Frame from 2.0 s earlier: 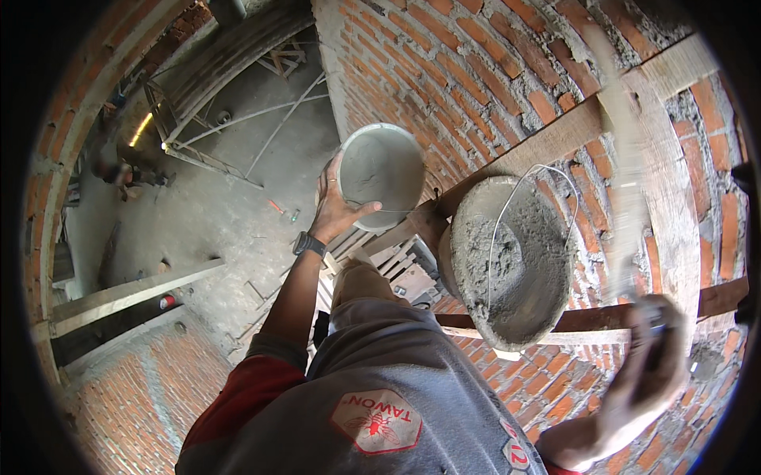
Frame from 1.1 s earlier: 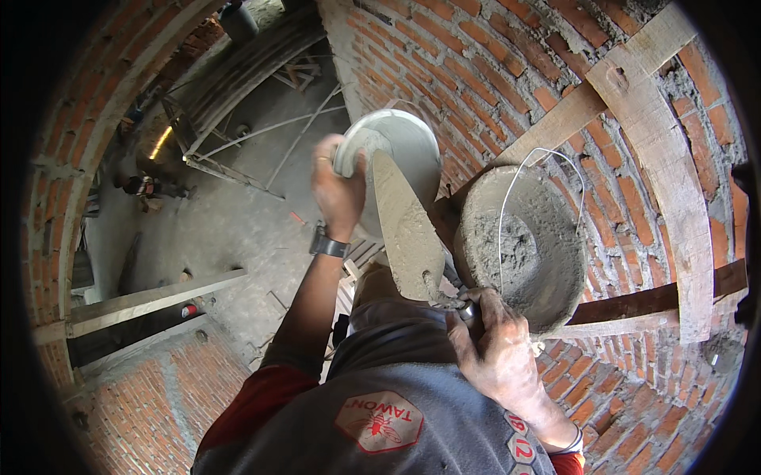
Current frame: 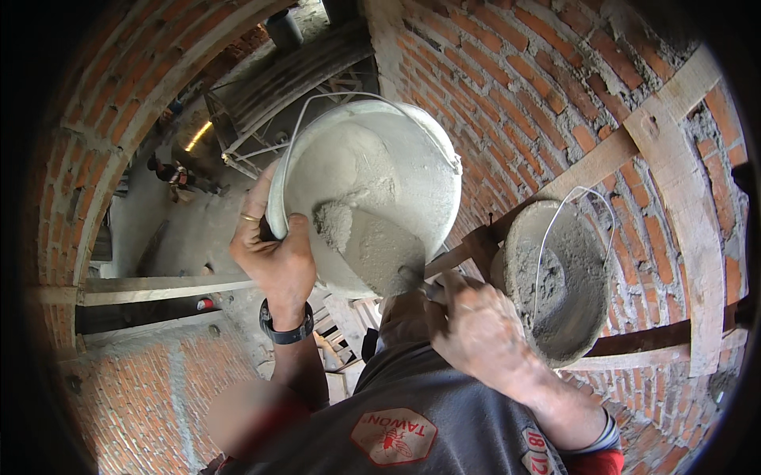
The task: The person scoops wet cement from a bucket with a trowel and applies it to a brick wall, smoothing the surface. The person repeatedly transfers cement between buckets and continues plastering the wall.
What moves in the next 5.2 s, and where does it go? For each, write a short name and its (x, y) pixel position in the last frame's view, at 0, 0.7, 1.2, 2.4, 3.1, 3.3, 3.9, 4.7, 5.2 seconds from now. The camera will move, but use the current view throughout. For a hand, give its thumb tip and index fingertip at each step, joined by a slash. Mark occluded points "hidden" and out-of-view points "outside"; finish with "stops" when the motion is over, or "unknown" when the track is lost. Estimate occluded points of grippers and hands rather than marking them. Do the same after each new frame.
white plastic bucket: (366, 196) (342, 168) (339, 252) (351, 144) (338, 164) (355, 204) (359, 245) (412, 206) (416, 187)
pointed metal trowel: (380, 249) (412, 162) (288, 41) (424, 147) (399, 112) (293, 13) hidden (555, 21) (555, 23)
left hand: (290, 218)/(274, 162) (297, 202)/(271, 166) (315, 257)/(303, 256) (306, 190)/(267, 140) (296, 195)/(273, 171) (318, 217)/(299, 201) (329, 253)/(321, 240) (431, 212)/(440, 211) (464, 243)/(465, 230)
right hand: (441, 310)/(447, 292) (465, 240)/(484, 229) (452, 52)/(448, 46) (473, 186)/(476, 185) (492, 155)/(508, 143) (417, 21)/(469, 32) unknown

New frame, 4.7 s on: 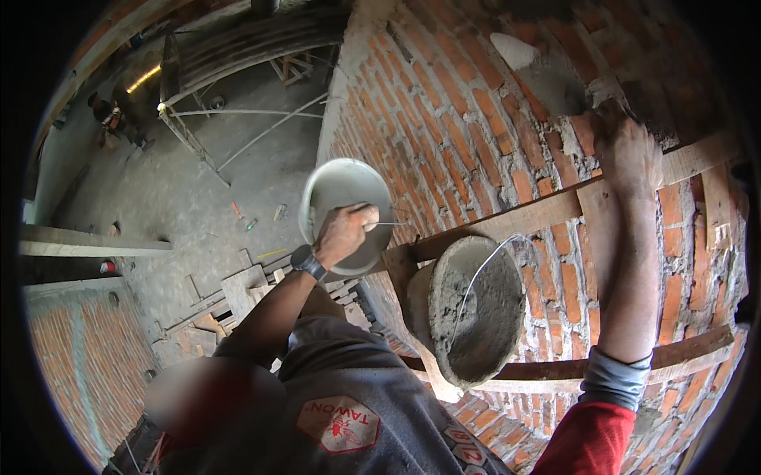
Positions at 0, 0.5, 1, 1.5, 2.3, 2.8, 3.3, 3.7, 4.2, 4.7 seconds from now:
white plastic bucket: (346, 214) (355, 197) (366, 176) stops
pointed metal trowel: (547, 81) (545, 81) (547, 58) outside outside outside outside outside outside outside
left hand: (358, 220)/(367, 221) (384, 256)/(387, 244) (420, 248)/(419, 232) (397, 282)/(388, 269) (584, 35)/(582, 37) outside outside (592, 76)/(582, 69) (627, 102)/(607, 71) (638, 114)/(607, 70)
right hand: (594, 113)/(606, 110) (591, 120)/(607, 114) (595, 98)/(607, 101) outside (629, 14)/(641, 28) (623, 15)/(634, 24) (568, 18)/(569, 36) (603, 28)/(613, 32) unknown

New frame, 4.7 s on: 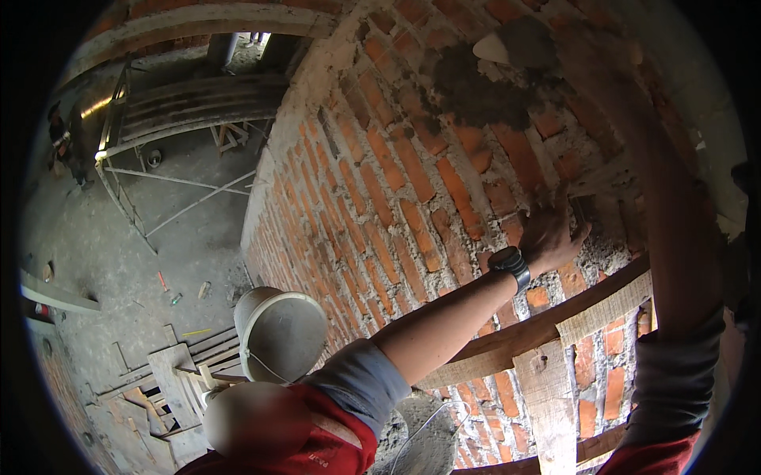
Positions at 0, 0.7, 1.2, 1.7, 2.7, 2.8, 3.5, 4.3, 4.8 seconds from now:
pointed metal trowel: (521, 45) (518, 56) (524, 80) (528, 44) (534, 41) (536, 42) (561, 87) (582, 110) (579, 112)
left hand: (584, 227)/(555, 179) (580, 224)/(555, 182) (582, 222)/(554, 179) (572, 213)/(545, 187) (574, 216)/(543, 195) (574, 218)/(543, 198) (537, 175)/(523, 160) (481, 77)/(498, 78) (436, 28)/(456, 21)
right hand: (555, 45)/(561, 35) (559, 48)/(558, 44) (556, 53)/(555, 50) (573, 57)/(571, 56) (578, 57)/(575, 54) (576, 56)/(573, 53) (603, 135)/(620, 129) (605, 162)/(619, 161) (598, 158)/(612, 155)

